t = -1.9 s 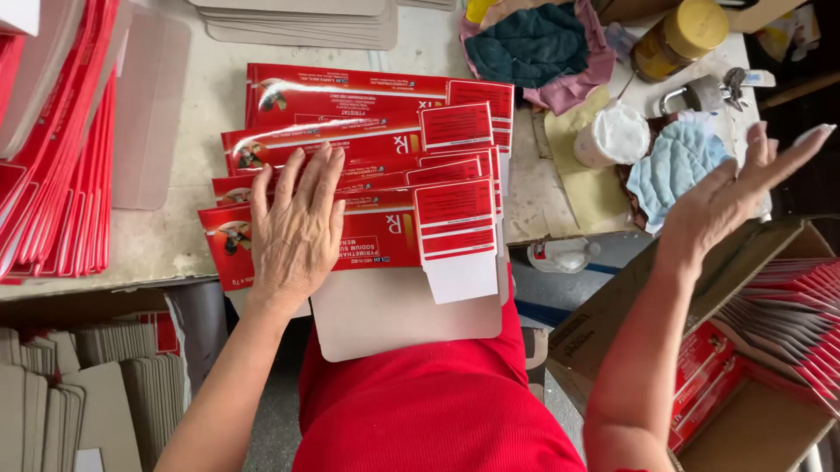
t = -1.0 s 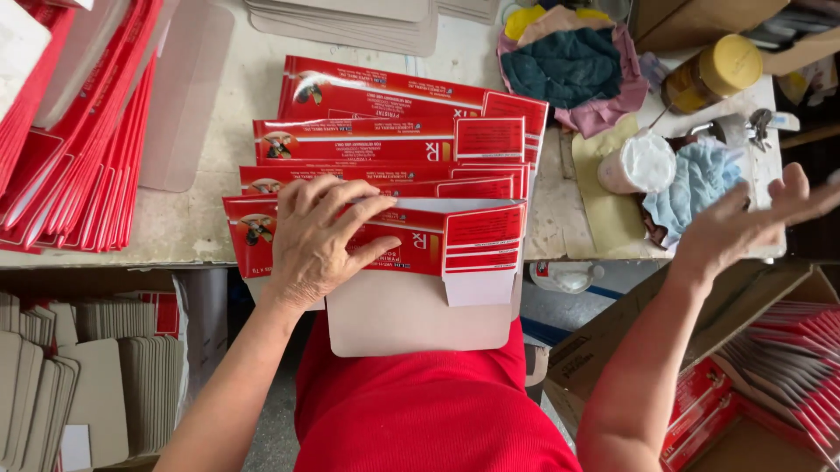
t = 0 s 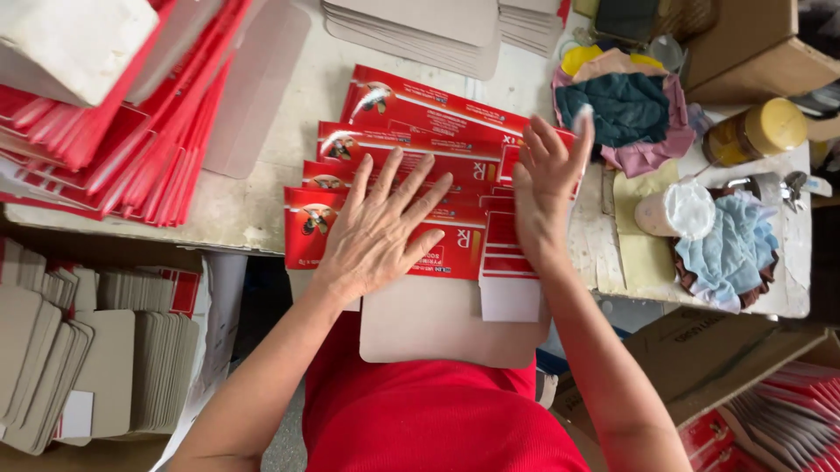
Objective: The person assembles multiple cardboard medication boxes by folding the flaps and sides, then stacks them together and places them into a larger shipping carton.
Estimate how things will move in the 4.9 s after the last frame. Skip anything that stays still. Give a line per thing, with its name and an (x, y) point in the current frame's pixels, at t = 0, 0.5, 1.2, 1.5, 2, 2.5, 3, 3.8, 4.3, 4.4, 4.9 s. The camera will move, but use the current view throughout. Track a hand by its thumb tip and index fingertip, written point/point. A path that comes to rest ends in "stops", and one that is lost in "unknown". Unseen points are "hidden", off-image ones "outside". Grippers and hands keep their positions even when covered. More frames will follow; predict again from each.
red and white medication box: (427, 256) (422, 255) (445, 248) (448, 247) (440, 252) (436, 255) (439, 260) (442, 252) (439, 254) (436, 255) (426, 258)
teal and pink cloth bundle: (619, 111) (619, 111) (635, 92) (658, 104) (531, 215) (578, 161) (464, 223) (486, 145) (602, 85) stops
left hand: (442, 238)/(447, 175) (439, 233)/(438, 171) (454, 256)/(456, 198) (451, 256)/(456, 207) (450, 259)/(452, 206) (441, 252)/(454, 192) (437, 255)/(434, 193) (441, 234)/(408, 171) (450, 239)/(453, 174) (450, 240)/(451, 173) (445, 236)/(446, 171)
right hand: (518, 169)/(589, 123) (457, 3)/outside (578, 109)/(596, 20) (627, 40)/outside (481, 209)/(489, 163) (627, 125)/(660, 88) (410, 198)/(438, 97) (522, 172)/(592, 68) (476, 54)/outside (449, 56)/outside (517, 89)/(510, 19)

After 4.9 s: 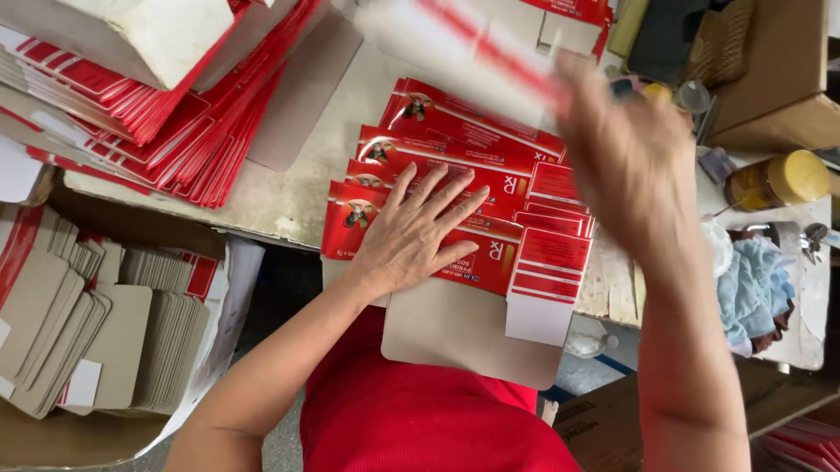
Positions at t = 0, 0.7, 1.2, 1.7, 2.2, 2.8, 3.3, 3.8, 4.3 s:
red and white medication box: (459, 269) (343, 219) (343, 219) (343, 219) (343, 219) (343, 219) (343, 219) (343, 219) hidden
red and white medication box: (472, 46) (586, 260) (594, 293) (545, 281) (532, 276) (457, 253) (468, 250) (477, 251) (481, 254)
left hand: (474, 250)/(482, 188) (393, 165)/(395, 126) (447, 211)/(444, 164) (421, 187)/(430, 173) (414, 180)/(415, 182) (327, 198)/(377, 170) (396, 198)/(374, 114) (449, 263)/(400, 181) (454, 259)/(408, 182)
right hand: (565, 119)/(570, 57) (735, 247)/outside (725, 237)/(815, 173) (685, 255)/(707, 179) (703, 232)/(751, 164) (550, 213)/(598, 172) (530, 252)/(623, 208) (555, 238)/(678, 196) (705, 303)/(703, 258)

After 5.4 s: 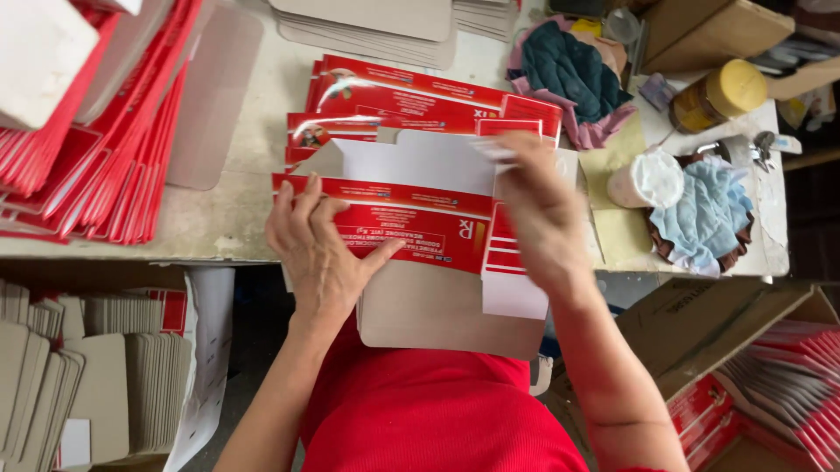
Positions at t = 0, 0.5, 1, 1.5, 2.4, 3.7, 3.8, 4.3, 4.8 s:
red and white medication box: (420, 236) (411, 241) (413, 263) (419, 268) (432, 263) (399, 237) (395, 235) (264, 221) (264, 221)
red and white medication box: (367, 13) (367, 13) (367, 13) (367, 13) (367, 13) outside (351, 7) (440, 213) (513, 266)
left hand: (401, 241)/(335, 198) (395, 246)/(332, 202) (409, 169)/(425, 109) (444, 262)/(418, 249) (424, 231)/(412, 232) (419, 205)/(399, 143) (419, 201)/(398, 141) (346, 167)/(322, 114) (371, 187)/(351, 139)
right hand: (498, 184)/(491, 147) (426, 197)/(377, 174) (530, 226)/(630, 184) (472, 271)/(483, 150) (567, 200)/(538, 117) outside (470, 80)/outside (597, 164)/(667, 102) (721, 215)/(748, 128)

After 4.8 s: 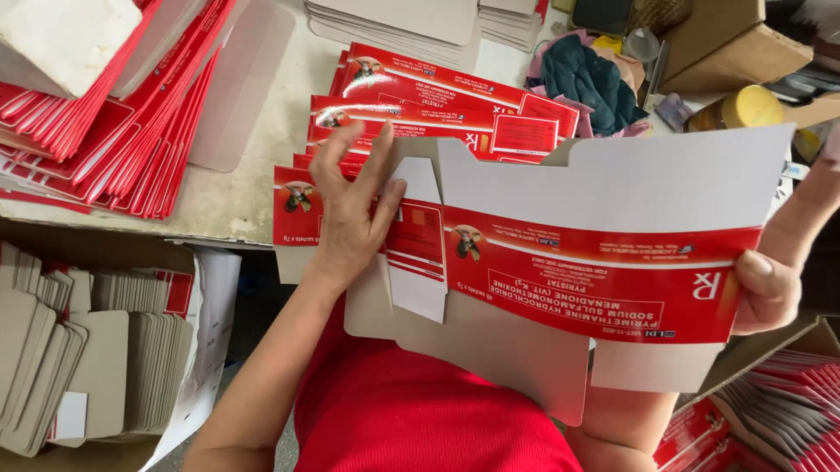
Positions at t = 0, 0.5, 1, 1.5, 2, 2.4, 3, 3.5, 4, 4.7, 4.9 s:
red and white medication box: (545, 269) (444, 229) (439, 225) (435, 217) (457, 227) (443, 225) (456, 227) (450, 232) (419, 232) (441, 263) (440, 252)
left hand: (402, 180)/(389, 131) (325, 152)/(373, 132) (264, 148)/(333, 131) (332, 162)/(283, 89) (408, 232)/(366, 159) (407, 234)/(349, 165) (413, 230)/(356, 162) (411, 230)/(346, 179) (406, 232)/(343, 192) (465, 185)/(465, 162) (466, 270)/(438, 252)
right hand: (753, 237)/(787, 153) (555, 198)/(628, 121) (520, 205)/(620, 157) (511, 209)/(573, 149) (510, 216)/(609, 150) (659, 231)/(674, 186) (597, 201)/(584, 166) (613, 177)/(614, 184) (442, 185)/(381, 174) (511, 283)/(556, 169) (501, 260)/(521, 131)

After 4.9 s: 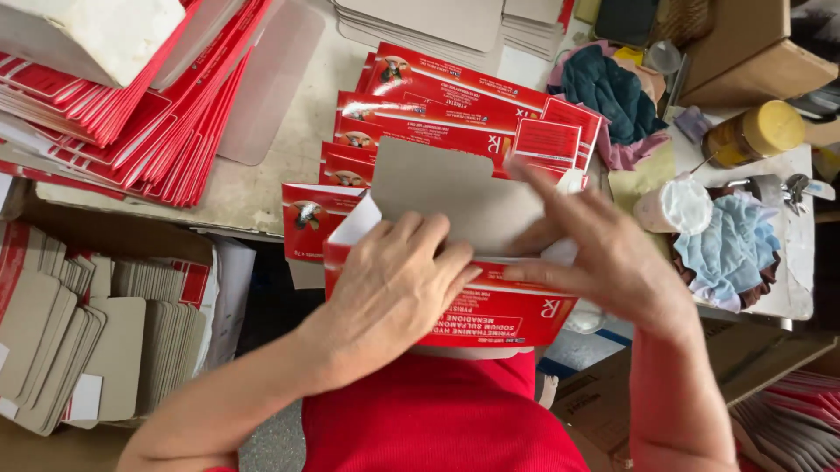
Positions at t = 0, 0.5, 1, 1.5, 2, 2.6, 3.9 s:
red and white medication box: (453, 262) (469, 287) (437, 277) (449, 250) (441, 245) (447, 243) (312, 208)
red and white medication box: (427, 18) (427, 18) (427, 18) (427, 18) (427, 18) outside (543, 239)
left hand: (477, 281)/(450, 263) (493, 257)/(470, 241) (431, 231)/(420, 232) (445, 237)/(432, 155) (447, 217)/(438, 154) (440, 214)/(441, 149) (403, 183)/(389, 119)
right hand: (510, 273)/(531, 149) (489, 217)/(452, 119) (555, 206)/(564, 159) (479, 94)/(521, 33) (477, 93)/(499, 26) outside (790, 121)/outside

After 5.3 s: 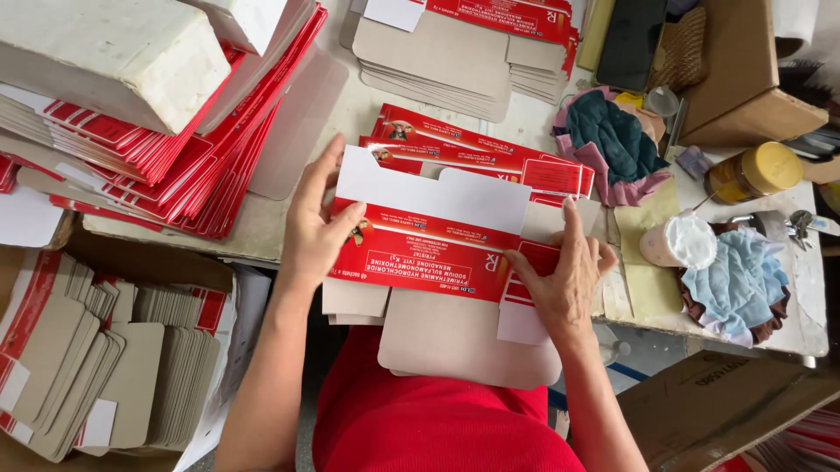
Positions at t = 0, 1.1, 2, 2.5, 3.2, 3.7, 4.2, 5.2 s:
red and white medication box: (453, 269) (462, 271) (466, 268) (464, 270) (447, 284) (474, 300) (491, 298) (499, 317)
left hand: (365, 204)/(341, 138) (435, 273)/(381, 203) (434, 273)/(387, 203) (434, 263)/(384, 234) (443, 269)/(475, 226) (487, 223)/(501, 198) (518, 313)/(493, 311) (526, 289)/(506, 287)
right hand: (507, 257)/(573, 203) (609, 244)/(624, 204) (626, 242)/(606, 218) (457, 219)/(416, 189) (551, 257)/(624, 222) (550, 302)/(603, 232) (527, 271)/(552, 155) (526, 248)/(521, 150)

